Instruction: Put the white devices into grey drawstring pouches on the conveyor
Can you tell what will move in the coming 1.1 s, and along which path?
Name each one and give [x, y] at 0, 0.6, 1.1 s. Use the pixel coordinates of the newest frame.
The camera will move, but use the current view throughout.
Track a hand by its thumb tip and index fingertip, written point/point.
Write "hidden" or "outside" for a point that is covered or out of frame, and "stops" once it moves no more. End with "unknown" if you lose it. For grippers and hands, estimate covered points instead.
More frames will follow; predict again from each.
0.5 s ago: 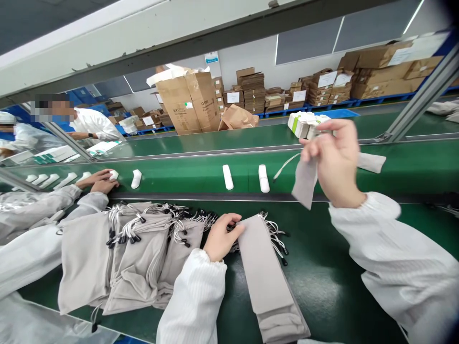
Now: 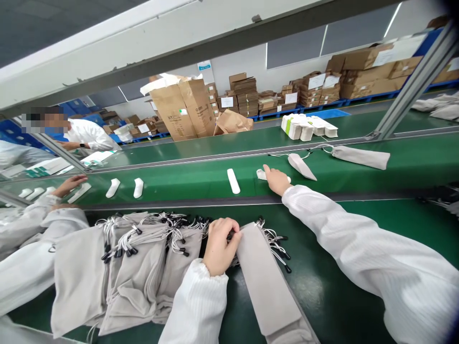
white device: [271, 177] [254, 209] hidden
grey drawstring pouch: [267, 279] [268, 279] [282, 227]
left hand: [239, 234]/[239, 237] [256, 234]/[250, 237] [232, 220]/[229, 215]
right hand: [271, 181]/[265, 168] [260, 201]/[252, 191] [306, 165]/[313, 164]

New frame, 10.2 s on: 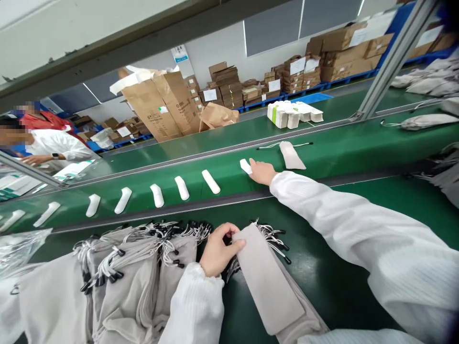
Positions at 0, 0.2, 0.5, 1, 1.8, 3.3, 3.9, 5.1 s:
white device: [247, 168] [246, 169] [253, 187] hidden hidden hidden hidden hidden
white device: [211, 182] [211, 182] [211, 182] [211, 182] [235, 173] hidden hidden hidden
white device: [182, 188] [182, 188] [182, 188] [182, 188] [182, 188] [182, 188] [182, 188] [256, 209]
grey drawstring pouch: [267, 277] [267, 274] [270, 276] [259, 268] [392, 147] stops
grey drawstring pouch: hidden hidden hidden hidden [265, 278] [257, 279] [316, 157] [362, 149]
grey drawstring pouch: hidden hidden hidden hidden hidden [285, 288] [285, 288] [276, 284]
left hand: [242, 241]/[241, 239] [235, 236]/[236, 238] [246, 240]/[246, 246] [210, 220]/[205, 225] [251, 247]/[239, 245] [238, 224]/[235, 227] [247, 252]/[250, 251] [258, 246]/[254, 250]
right hand: [252, 173]/[250, 160] [256, 172]/[248, 163] [247, 190]/[256, 152] [268, 204]/[269, 203] [248, 177]/[240, 170] [246, 221]/[240, 230] [274, 147]/[271, 133] [255, 215]/[254, 183]

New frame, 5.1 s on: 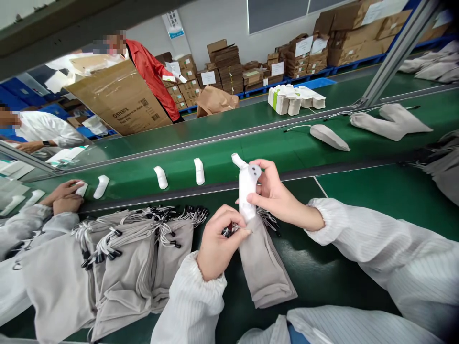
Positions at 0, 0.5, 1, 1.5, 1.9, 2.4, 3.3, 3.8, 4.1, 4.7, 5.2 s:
white device: [239, 161] [239, 161] [239, 161] [258, 156] [260, 166] [255, 175] hidden hidden hidden hidden hidden
white device: [199, 171] [199, 171] [199, 171] [199, 171] [199, 171] [199, 171] [199, 171] [199, 171] [272, 147] [256, 164] hidden
grey drawstring pouch: [263, 260] [254, 259] [305, 152] outside stops
grey drawstring pouch: hidden hidden [262, 246] [262, 246] [262, 246] [256, 240] [257, 232] [313, 152] outside stops
grey drawstring pouch: hidden hidden hidden hidden hidden hidden hidden [267, 225] [267, 225] [260, 246] [247, 219]
left hand: [248, 227]/[244, 230] [231, 204]/[221, 208] [236, 218]/[239, 216] [236, 213]/[239, 219] [234, 215]/[237, 218] [233, 208]/[235, 213] [242, 198]/[236, 202] [240, 208]/[242, 207] [230, 206]/[237, 207] [244, 210]/[240, 217] [207, 192]/[205, 196]
right hand: [246, 197]/[247, 167] [247, 208]/[246, 210] [289, 117]/[282, 108] [268, 161]/[259, 149] [261, 159]/[258, 141] [254, 167]/[251, 148] [245, 183]/[238, 190] [339, 91]/[335, 95] [273, 154]/[272, 139] [253, 162]/[265, 130] [267, 171]/[272, 170]

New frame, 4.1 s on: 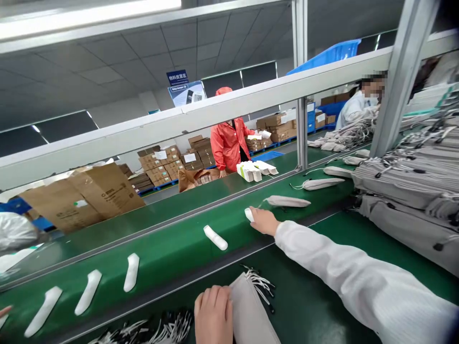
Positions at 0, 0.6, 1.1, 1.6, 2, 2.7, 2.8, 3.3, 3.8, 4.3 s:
white device: [250, 215] [237, 240] hidden hidden hidden hidden hidden hidden hidden hidden
white device: [216, 238] [216, 238] [216, 238] [216, 238] [234, 226] [210, 277] [214, 279] hidden hidden hidden
white device: [131, 272] [131, 272] [131, 272] [131, 272] [131, 272] [131, 272] [131, 272] [131, 272] [194, 240] [223, 255]
grey drawstring pouch: [251, 313] outside [222, 319] [286, 201] stops
grey drawstring pouch: hidden hidden [255, 325] [255, 325] [255, 325] [237, 331] [237, 331] [256, 216] [300, 191] [300, 191]
grey drawstring pouch: hidden hidden hidden hidden hidden hidden hidden [244, 333] [244, 333] [247, 323]
left hand: [221, 298]/[229, 297] [234, 301]/[231, 314] [192, 286]/[190, 293] [222, 296]/[229, 288] [222, 286]/[229, 291] [216, 281]/[211, 293] [213, 283]/[206, 296] [233, 299]/[238, 283] [225, 302]/[235, 307] [234, 301]/[229, 310]
right hand: [253, 221]/[249, 207] [233, 240]/[238, 208] [243, 250]/[248, 248] [241, 214]/[236, 198] [247, 230]/[234, 216] [222, 275]/[210, 275] [225, 282]/[213, 281] [248, 197]/[248, 192] [200, 248]/[196, 238] [217, 264]/[223, 214]

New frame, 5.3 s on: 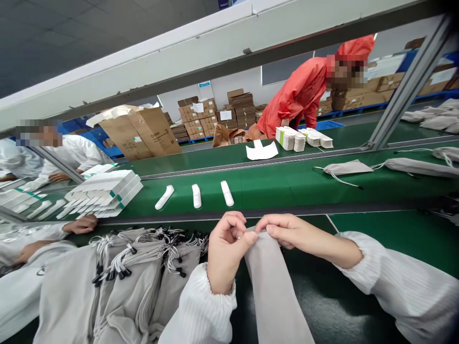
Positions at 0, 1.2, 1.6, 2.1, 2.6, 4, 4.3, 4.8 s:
white device: [227, 193] [248, 190] [258, 209] hidden hidden hidden hidden hidden
white device: [164, 198] [164, 198] [164, 198] [164, 198] [164, 198] [164, 198] [164, 198] [235, 186]
grey drawstring pouch: [274, 290] [399, 167] stops
grey drawstring pouch: hidden [270, 274] [264, 276] [271, 243] [337, 176] stops
grey drawstring pouch: hidden hidden hidden [266, 277] [266, 277] [268, 264] [298, 183] [324, 168]
left hand: [253, 232]/[239, 233] [245, 233]/[250, 238] [253, 234]/[250, 238] [231, 213]/[227, 221] [248, 228]/[250, 224] [229, 213]/[232, 219] [242, 236]/[245, 232] [240, 231]/[246, 236]
right hand: [266, 227]/[260, 235] [250, 195]/[246, 176] [257, 211]/[256, 187] [274, 204]/[274, 204] [268, 170]/[265, 153] [301, 204]/[303, 208] [257, 169]/[258, 152] [240, 190]/[233, 180]

